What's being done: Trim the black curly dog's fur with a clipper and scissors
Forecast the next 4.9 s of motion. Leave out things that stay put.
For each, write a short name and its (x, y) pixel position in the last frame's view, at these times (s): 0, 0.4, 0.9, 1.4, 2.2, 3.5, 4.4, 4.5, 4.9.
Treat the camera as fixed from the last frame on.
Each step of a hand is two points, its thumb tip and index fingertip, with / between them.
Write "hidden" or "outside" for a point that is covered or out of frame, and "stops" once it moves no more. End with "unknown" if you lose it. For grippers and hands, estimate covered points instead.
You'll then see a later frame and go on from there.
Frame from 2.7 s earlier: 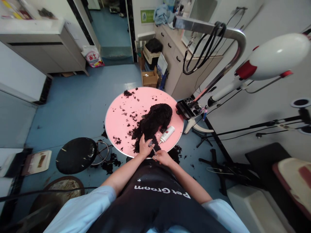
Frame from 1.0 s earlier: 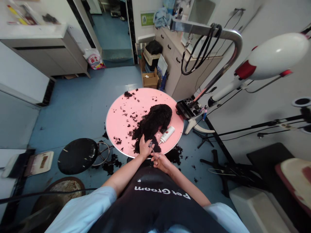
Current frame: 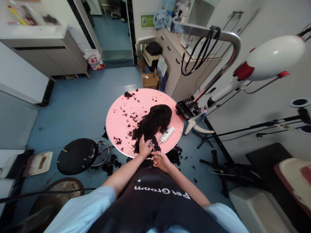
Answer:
right hand: (155, 152)/(152, 153) (152, 156)/(153, 157) (152, 161)/(153, 161) (152, 160)/(153, 159) (153, 156)/(152, 155) (154, 157)/(151, 154) (158, 154)/(154, 153) (158, 153)/(154, 154) (155, 155)/(153, 154)

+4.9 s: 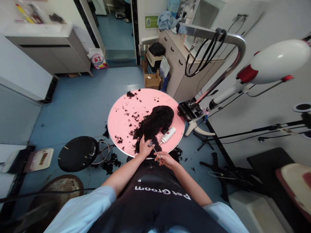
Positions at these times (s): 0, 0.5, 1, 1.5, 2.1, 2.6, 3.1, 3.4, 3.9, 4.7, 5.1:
right hand: (156, 156)/(154, 155) (153, 159)/(155, 159) (153, 158)/(154, 158) (156, 154)/(153, 154) (154, 154)/(152, 155) (154, 156)/(153, 156) (154, 158)/(154, 158) (154, 160)/(155, 161) (154, 158)/(156, 159) (154, 158)/(154, 158) (158, 148)/(152, 154)

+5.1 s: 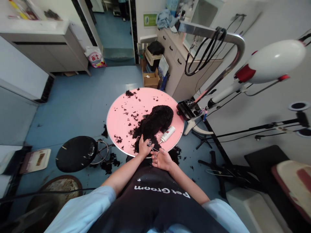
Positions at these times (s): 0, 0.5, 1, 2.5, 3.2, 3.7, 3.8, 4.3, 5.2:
right hand: (158, 147)/(152, 153) (154, 153)/(151, 155) (151, 157)/(149, 156) (153, 155)/(150, 155) (154, 154)/(151, 153) stops

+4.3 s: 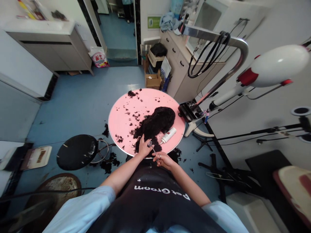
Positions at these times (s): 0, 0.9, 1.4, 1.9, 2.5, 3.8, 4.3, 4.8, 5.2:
thin metal scissor-handled forceps: (155, 153) (156, 152) (156, 149) hidden hidden hidden hidden (163, 147) (156, 150)
right hand: (155, 155)/(153, 155) (157, 153)/(153, 154) (156, 156)/(156, 153) (152, 143)/(152, 143) (153, 142)/(151, 142) (153, 143)/(153, 144) (154, 140)/(155, 142) (160, 149)/(160, 148) (154, 153)/(156, 156)

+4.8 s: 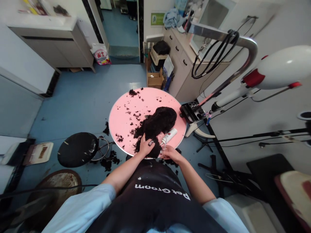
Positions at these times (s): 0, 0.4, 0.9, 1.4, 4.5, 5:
black curly dog: (156, 124) (156, 124) (157, 125) (157, 125) (150, 115) (140, 110)
thin metal scissor-handled forceps: (163, 148) (156, 151) (156, 151) (156, 151) hidden hidden
left hand: (153, 143)/(152, 141) (153, 145)/(152, 141) (153, 145)/(152, 141) (153, 146)/(153, 141) (133, 113)/(137, 114) (123, 104)/(129, 107)
right hand: (160, 150)/(160, 149) (154, 154)/(156, 157) (155, 155)/(156, 157) (154, 153)/(155, 156) (151, 117)/(147, 114) (185, 75)/(197, 75)

